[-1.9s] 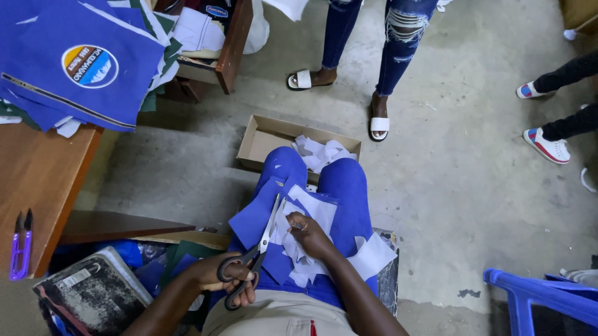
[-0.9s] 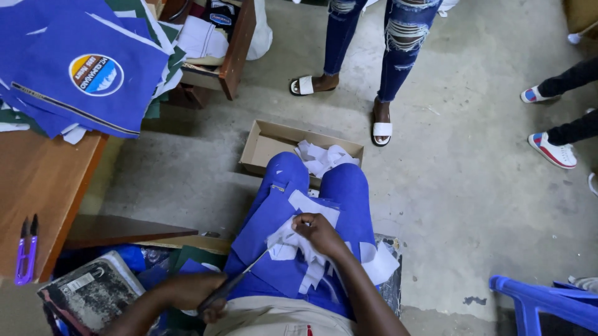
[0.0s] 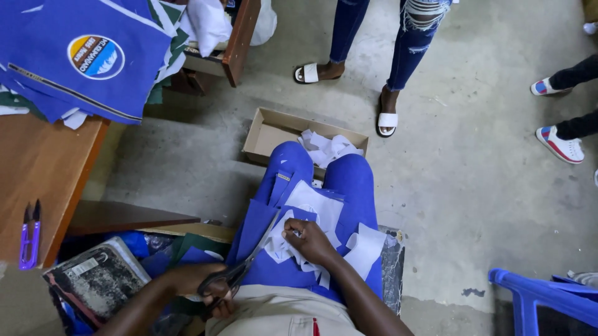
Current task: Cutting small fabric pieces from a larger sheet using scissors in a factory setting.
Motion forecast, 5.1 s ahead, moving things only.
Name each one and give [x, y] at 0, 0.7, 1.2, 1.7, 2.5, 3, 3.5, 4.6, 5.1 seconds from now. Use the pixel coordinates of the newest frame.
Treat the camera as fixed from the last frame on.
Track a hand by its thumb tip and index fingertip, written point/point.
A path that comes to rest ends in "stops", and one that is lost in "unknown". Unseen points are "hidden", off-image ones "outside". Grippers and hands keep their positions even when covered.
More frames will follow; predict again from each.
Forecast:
large black-handled scissors: [248, 261] [252, 260] [249, 264] [253, 260] [263, 200] [270, 195] [313, 215] [287, 197] [257, 185]
bunch of white backing scraps: [301, 252] [285, 247] [281, 251] [281, 253] [314, 244] [313, 240] [320, 250] [306, 258] [304, 259]
left hand: [231, 295]/[234, 293] [232, 291]/[236, 295] [228, 288]/[230, 296] [235, 288]/[235, 293] [252, 225]/[244, 213] [270, 223]/[257, 207] [286, 230]/[286, 214] [276, 219]/[270, 213] [276, 212]/[263, 208]
right hand: [282, 230]/[286, 238] [279, 251]/[278, 253] [278, 262]/[280, 266] [283, 264]/[287, 271] [310, 240]/[314, 240] [313, 227]/[320, 229] [321, 224]/[324, 222] [283, 220]/[283, 231] [277, 207]/[279, 216]

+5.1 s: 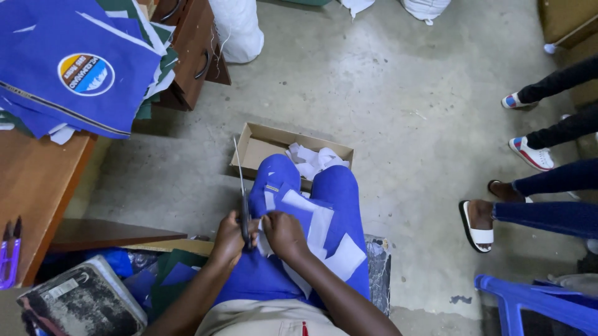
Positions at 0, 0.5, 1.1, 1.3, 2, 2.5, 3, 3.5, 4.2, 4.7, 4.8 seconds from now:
large black-handled scissors: [244, 196] [239, 206] [256, 207] [254, 207] [216, 290] [243, 270] [239, 230] [208, 227] [286, 263] [202, 242] [173, 274]
blue fabric square with white patch: [263, 247] [266, 251] [264, 251] [262, 252] [265, 260] [267, 261] [268, 257] [248, 256] [305, 283] [226, 270] [196, 287]
bunch of white backing scraps: [292, 268] [291, 272] [290, 265] [287, 270] [288, 272] [286, 272] [289, 270] [330, 257] [335, 244] [331, 253] [330, 254]
left hand: [263, 222]/[251, 219] [244, 236]/[238, 228] [252, 243]/[248, 227] [251, 244]/[248, 228] [188, 325]/[189, 326] [228, 301]/[229, 300] [237, 254]/[234, 253] [215, 252]/[212, 238] [269, 290]/[278, 271] [191, 267]/[195, 257] [165, 276]/[164, 284]
right hand: [264, 217]/[267, 227] [267, 237]/[266, 242] [262, 238]/[261, 240] [256, 234]/[261, 241] [269, 240]/[268, 246] [269, 245]/[270, 252] [282, 247]/[279, 249] [343, 228]/[336, 226] [321, 221]/[325, 229] [317, 238]/[315, 243] [317, 238]/[312, 245]

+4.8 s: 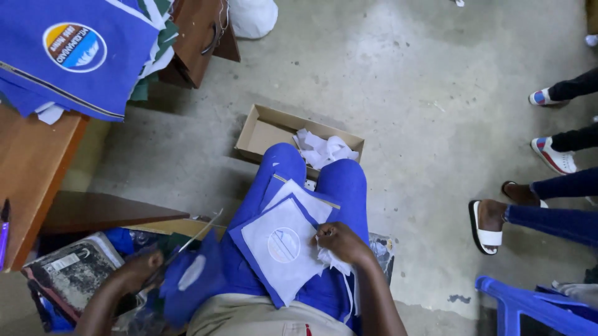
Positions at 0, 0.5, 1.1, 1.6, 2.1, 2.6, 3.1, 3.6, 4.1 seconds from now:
large black-handled scissors: [170, 259] [207, 204] [222, 258] [205, 255] [235, 195] [279, 192] [234, 255] [247, 264] [247, 261]
blue fabric square with white patch: [283, 245] [283, 245] [283, 245] [283, 245] [283, 245] [261, 278] [268, 246] [281, 247] [277, 239]
bunch of white backing scraps: [333, 258] [393, 184] [330, 193] [309, 189] [323, 156] stops
left hand: [162, 262]/[161, 270] [220, 225]/[214, 217] [213, 272]/[224, 276] [213, 288]/[207, 273] [233, 223]/[219, 217] [269, 216]/[256, 207] [218, 288]/[215, 296] [235, 303]/[239, 305] [237, 304]/[241, 309]
right hand: [320, 238]/[314, 244] [402, 185]/[402, 184] [331, 178]/[335, 174] [314, 193]/[315, 190] [294, 237]/[290, 237] [270, 214]/[267, 228] [283, 211]/[285, 224] [284, 216]/[288, 221] [275, 215]/[282, 213]

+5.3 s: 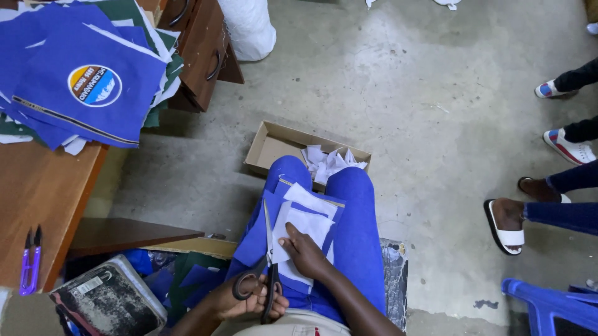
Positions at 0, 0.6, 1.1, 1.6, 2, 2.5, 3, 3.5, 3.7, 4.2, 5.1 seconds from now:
large black-handled scissors: [271, 259] [254, 271] [258, 271] [265, 260] [253, 271] [253, 272] [240, 285] [258, 278] [268, 249] [273, 250] [267, 256]
blue fabric square with white patch: [284, 243] [278, 246] [276, 246] [270, 243] [261, 249] [259, 251] [265, 258] [260, 255] [253, 236] [268, 231] [277, 236]
left hand: [270, 281]/[281, 291] [240, 305]/[237, 320] [240, 307]/[251, 306] [259, 293]/[265, 296] [236, 303]/[243, 299] [239, 304]/[244, 305] [221, 313]/[218, 317] [243, 311]/[244, 312] [261, 277]/[279, 287] [276, 289]/[283, 290] [264, 281]/[275, 294]
right hand: [279, 237]/[289, 244] [295, 239]/[294, 240] [283, 225]/[289, 233] [277, 230]/[291, 246] [274, 243]/[274, 246] [273, 251]/[283, 257] [289, 258]/[293, 244] [273, 221]/[276, 229] [267, 205]/[270, 209] [280, 220]/[285, 217] [276, 217]/[280, 209]

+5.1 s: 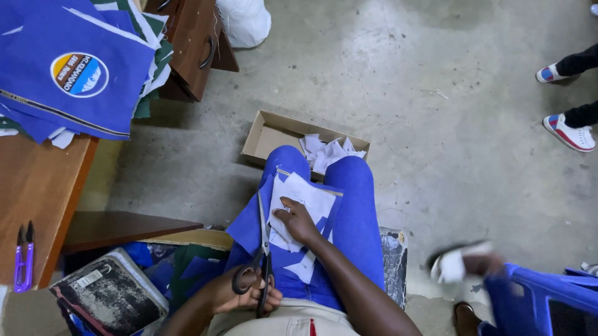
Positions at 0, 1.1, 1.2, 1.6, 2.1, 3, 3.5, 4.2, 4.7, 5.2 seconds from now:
large black-handled scissors: [265, 247] [258, 256] [258, 256] [258, 255] [257, 264] [276, 237] [284, 232] [277, 226] [276, 229] [279, 231]
blue fabric square with white patch: [274, 229] [272, 235] [270, 235] [268, 237] [269, 242] [277, 210] [279, 208] [277, 207] [274, 211] [277, 213]
left hand: [263, 273]/[274, 285] [254, 287]/[258, 293] [252, 287]/[259, 291] [249, 285]/[257, 290] [243, 296]/[250, 301] [277, 272]/[291, 269] [298, 259]/[307, 260] [287, 249]/[298, 251] [284, 260]/[295, 259] [289, 262]/[295, 265]
right hand: [274, 208]/[278, 200] [270, 234]/[288, 233] [270, 237]/[287, 237] [271, 241]/[280, 246] [286, 230]/[284, 232] [273, 202]/[272, 203] [281, 199]/[280, 196] [281, 204]/[282, 200] [289, 208]/[291, 199] [279, 200]/[279, 203]

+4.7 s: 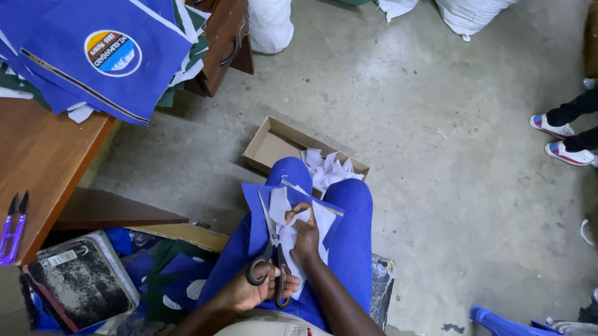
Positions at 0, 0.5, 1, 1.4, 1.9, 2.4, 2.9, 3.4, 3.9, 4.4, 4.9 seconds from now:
large black-handled scissors: [275, 239] [278, 242] [277, 238] [266, 244] [270, 251] [271, 245] [269, 246] [263, 244] [252, 246] [251, 247] [233, 219]
blue fabric square with white patch: [277, 220] [280, 223] [279, 225] [275, 227] [275, 226] [271, 224] [271, 224] [267, 226] [268, 233] [269, 237] [269, 241]
left hand: [279, 271]/[288, 273] [284, 275]/[288, 278] [282, 269]/[291, 273] [264, 275]/[274, 281] [273, 282]/[276, 291] [279, 277]/[283, 281] [278, 278]/[282, 284] [262, 276]/[273, 281] [242, 279]/[254, 288] [240, 275]/[247, 288] [243, 230]/[235, 218]
right hand: [292, 220]/[295, 212] [284, 211]/[283, 214] [283, 217]/[280, 211] [283, 223]/[287, 218] [280, 210]/[285, 219] [272, 202]/[276, 213] [273, 206]/[276, 217] [273, 220]/[273, 223] [276, 248]/[267, 246] [279, 261]/[262, 256] [315, 236]/[317, 239]

